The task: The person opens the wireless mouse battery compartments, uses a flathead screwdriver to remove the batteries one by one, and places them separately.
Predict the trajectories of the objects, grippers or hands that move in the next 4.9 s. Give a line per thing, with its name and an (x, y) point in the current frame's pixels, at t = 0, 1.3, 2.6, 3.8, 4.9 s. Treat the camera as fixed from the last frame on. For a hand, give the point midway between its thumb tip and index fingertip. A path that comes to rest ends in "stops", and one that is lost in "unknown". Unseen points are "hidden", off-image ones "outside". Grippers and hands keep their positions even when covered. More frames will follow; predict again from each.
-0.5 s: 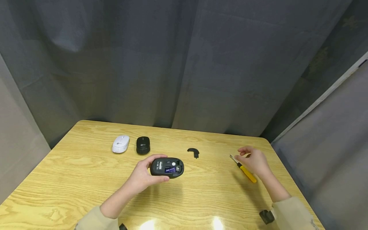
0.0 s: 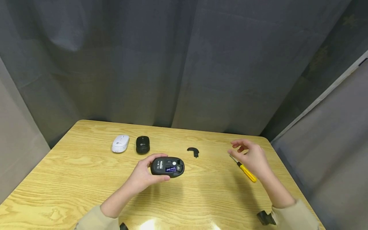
black wireless mouse: (168, 167) (173, 167) (174, 166) (173, 147) (173, 147)
blue battery: (171, 169) (176, 170) (182, 168) (205, 147) (210, 149)
left hand: (174, 165) (180, 166) (181, 164) (180, 147) (180, 146)
right hand: (234, 147) (196, 164) (194, 166) (216, 147) (219, 148)

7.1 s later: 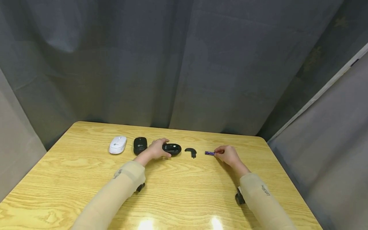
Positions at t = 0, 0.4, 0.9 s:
right hand: (219, 152) (220, 149) (216, 145)

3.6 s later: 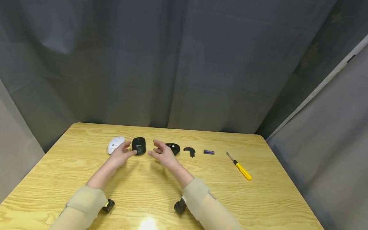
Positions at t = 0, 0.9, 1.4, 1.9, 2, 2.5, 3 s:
black wireless mouse: (139, 146) (139, 146) (139, 146) (139, 146) (139, 145) (140, 139) (143, 133)
left hand: (139, 145) (139, 146) (140, 146) (140, 145) (141, 144) (141, 139) (142, 134)
right hand: (158, 144) (152, 145) (150, 146) (150, 145) (150, 145) (153, 140) (156, 135)

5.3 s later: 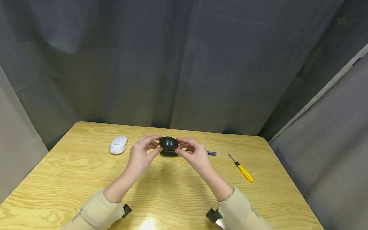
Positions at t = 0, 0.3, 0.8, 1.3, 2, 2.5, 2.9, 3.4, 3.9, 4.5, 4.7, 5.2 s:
black wireless mouse: hidden (171, 148) (174, 158) (176, 169) (177, 180) (178, 186) (179, 186) (178, 186) (178, 185) (179, 186) (178, 187) (175, 186)
black curved battery cover: hidden hidden hidden (179, 159) (180, 168) (181, 172) (182, 173) (182, 172) (181, 170) (184, 162) (188, 158) (193, 160)

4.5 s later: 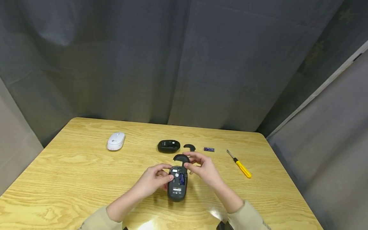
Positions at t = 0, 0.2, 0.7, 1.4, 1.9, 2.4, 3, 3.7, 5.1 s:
black wireless mouse: (177, 183) (176, 184) (173, 183) (173, 183) (173, 184) (173, 182) (175, 183) (176, 188) (180, 169)
black curved battery cover: (183, 159) (187, 156) (191, 157) (192, 162) (193, 164) stops
right hand: (189, 158) (193, 154) (197, 155) (198, 159) (199, 161) (199, 156) (190, 158) (185, 172) (195, 160)

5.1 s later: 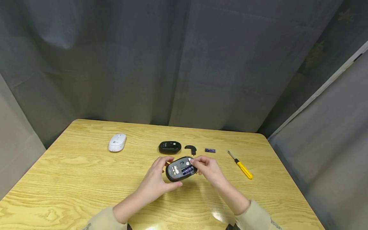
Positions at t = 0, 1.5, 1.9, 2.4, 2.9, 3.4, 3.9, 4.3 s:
black wireless mouse: (181, 169) (176, 168) (172, 168) (167, 166) stops
left hand: (184, 168) (182, 167) (179, 167) (173, 166) stops
right hand: (196, 161) (196, 159) (206, 153) (223, 148) (233, 152) (241, 156) (243, 162) (243, 163)

